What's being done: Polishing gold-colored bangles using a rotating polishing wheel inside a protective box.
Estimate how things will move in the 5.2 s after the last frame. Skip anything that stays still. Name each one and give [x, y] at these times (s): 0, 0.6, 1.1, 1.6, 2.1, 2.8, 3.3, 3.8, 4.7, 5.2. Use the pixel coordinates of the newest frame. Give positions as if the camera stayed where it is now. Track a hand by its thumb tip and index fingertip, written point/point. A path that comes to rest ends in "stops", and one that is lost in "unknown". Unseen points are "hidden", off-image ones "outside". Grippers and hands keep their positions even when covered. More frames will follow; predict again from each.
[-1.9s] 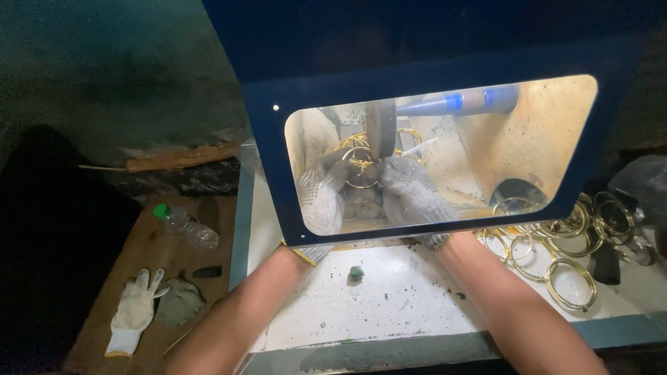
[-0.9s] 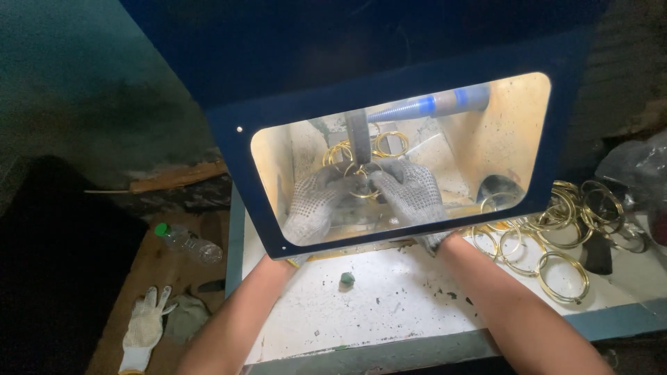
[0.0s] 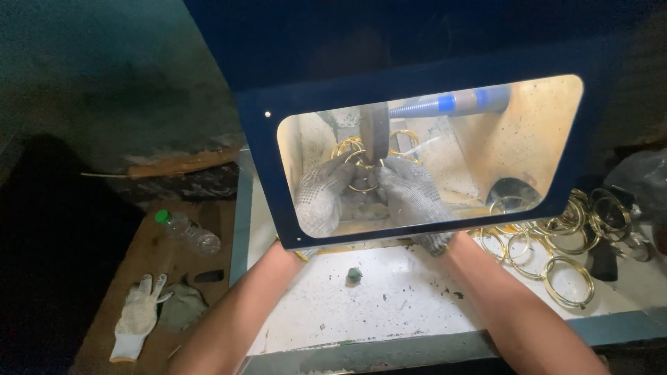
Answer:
gold bangle: [364, 172] [372, 178] [366, 173] [366, 178] [371, 176] [369, 180] [368, 174] [362, 171] [370, 176] [376, 179]
left hand: [359, 167]/[357, 154] [370, 163]/[367, 160] [364, 170]/[356, 151] [359, 165]/[357, 152] [363, 163]/[359, 150] [364, 170]/[362, 150] [360, 166]/[357, 149] [366, 168]/[362, 152] [356, 166]/[363, 153] [359, 174]/[369, 168]
right hand: [367, 169]/[368, 168] [361, 165]/[359, 168] [362, 170]/[360, 170] [376, 171]/[371, 167] [381, 170]/[374, 164] [384, 173]/[379, 169] [364, 152]/[361, 163] [371, 168]/[369, 167] [353, 190]/[355, 189] [354, 184]/[360, 186]

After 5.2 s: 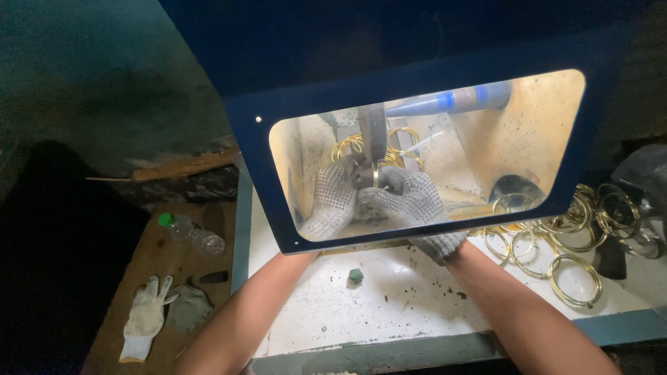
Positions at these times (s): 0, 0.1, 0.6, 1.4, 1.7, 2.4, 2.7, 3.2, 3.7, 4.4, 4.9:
left hand: [359, 173]/[369, 167] [355, 173]/[366, 165] [355, 175]/[367, 163] [359, 178]/[364, 154] [356, 181]/[366, 160] [354, 180]/[363, 164] [353, 181]/[360, 169] [351, 182]/[357, 170] [350, 183]/[354, 172] [358, 177]/[361, 174] [357, 178]/[363, 178]

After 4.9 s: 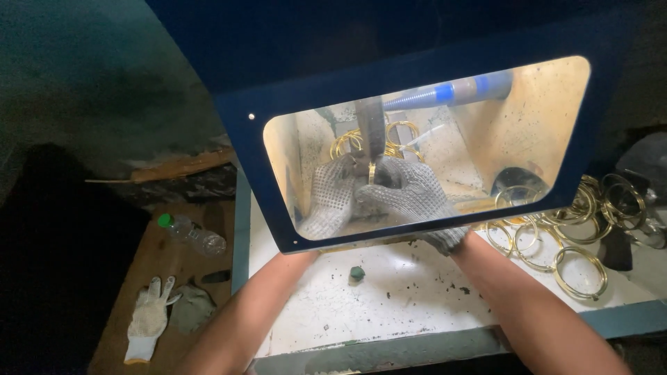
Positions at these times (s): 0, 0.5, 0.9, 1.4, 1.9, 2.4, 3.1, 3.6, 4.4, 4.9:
left hand: [355, 174]/[361, 174] [354, 180]/[363, 173] [353, 175]/[360, 168] [352, 170]/[358, 161] [350, 171]/[356, 163] [351, 165]/[356, 147] [361, 165]/[359, 159] [366, 166]/[367, 161] [351, 154]/[352, 149] [346, 153]/[350, 147]
right hand: [354, 187]/[368, 180] [356, 183]/[369, 183] [350, 171]/[362, 178] [348, 174]/[362, 187] [345, 174]/[358, 181] [351, 199]/[348, 189] [373, 175]/[371, 165] [376, 166]/[380, 159] [369, 163]/[373, 167] [361, 173]/[363, 173]

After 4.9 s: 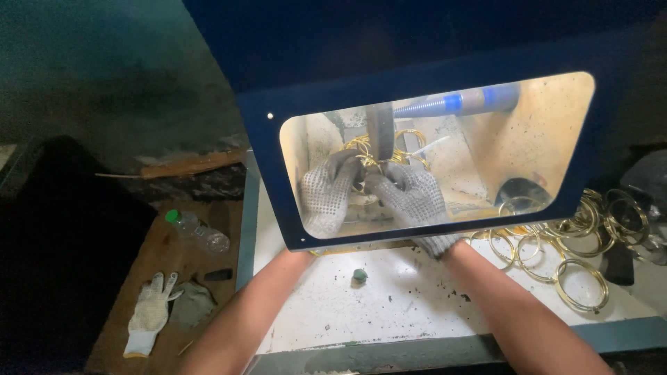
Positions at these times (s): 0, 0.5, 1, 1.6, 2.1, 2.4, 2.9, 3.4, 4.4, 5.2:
gold bangle: [369, 171] [379, 179] stops
left hand: [356, 156]/[360, 151] [368, 167]/[369, 155] [369, 173]/[376, 163] [369, 175]/[379, 164] [372, 177]/[380, 161] [370, 176]/[372, 164] [371, 172]/[369, 166] [365, 178]/[370, 163] [361, 174]/[373, 158] [361, 173]/[369, 166]
right hand: [370, 176]/[372, 177] [361, 192]/[366, 181] [372, 181]/[379, 180] [366, 184]/[374, 179] [359, 185]/[370, 174] [363, 186]/[375, 179] [361, 184]/[367, 175] [358, 187]/[367, 174] [358, 187]/[364, 178] [362, 181]/[368, 173]

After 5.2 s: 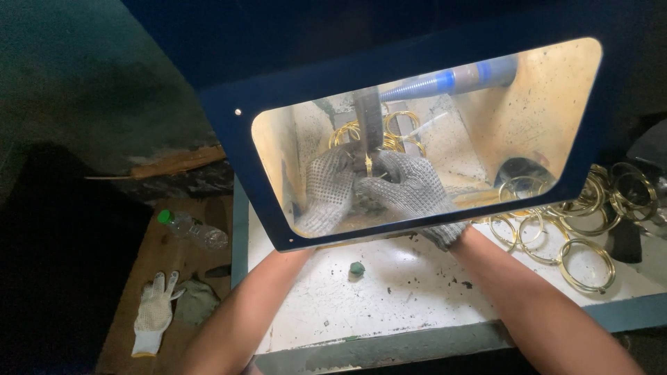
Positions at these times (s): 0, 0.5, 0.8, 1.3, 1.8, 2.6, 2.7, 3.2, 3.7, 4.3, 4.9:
left hand: [351, 162]/[360, 153] [354, 148]/[354, 150] [372, 151]/[374, 157] [357, 156]/[362, 155] [378, 169]/[375, 153] [367, 167]/[363, 159] [366, 167]/[361, 153] [352, 156]/[353, 146] [353, 154]/[352, 142] [351, 155]/[343, 145] [356, 157]/[348, 146]
right hand: [351, 172]/[357, 162] [348, 188]/[348, 171] [353, 183]/[359, 179] [369, 168]/[370, 179] [362, 180]/[367, 185] [385, 146]/[387, 144] [388, 148]/[391, 148] [366, 148]/[367, 153] [373, 158]/[370, 161] [363, 156]/[358, 159] [356, 160]/[360, 162]

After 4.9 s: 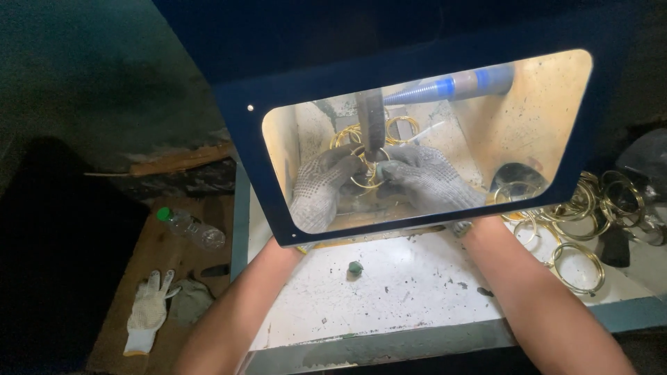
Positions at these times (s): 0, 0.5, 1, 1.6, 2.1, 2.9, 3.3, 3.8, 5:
left hand: [358, 156]/[350, 146] [358, 152]/[354, 138] [348, 148]/[346, 135] [297, 162]/[372, 154] [364, 158]/[357, 145] [356, 159]/[351, 151] [359, 156]/[357, 146] [362, 159]/[354, 143] [362, 158]/[354, 140]
right hand: [359, 158]/[362, 161] [349, 161]/[353, 164] [350, 169]/[352, 171] [379, 160]/[389, 147] [384, 148]/[384, 145] [357, 168]/[354, 171] [350, 157]/[353, 161] [372, 150]/[368, 159] [367, 148]/[358, 148]

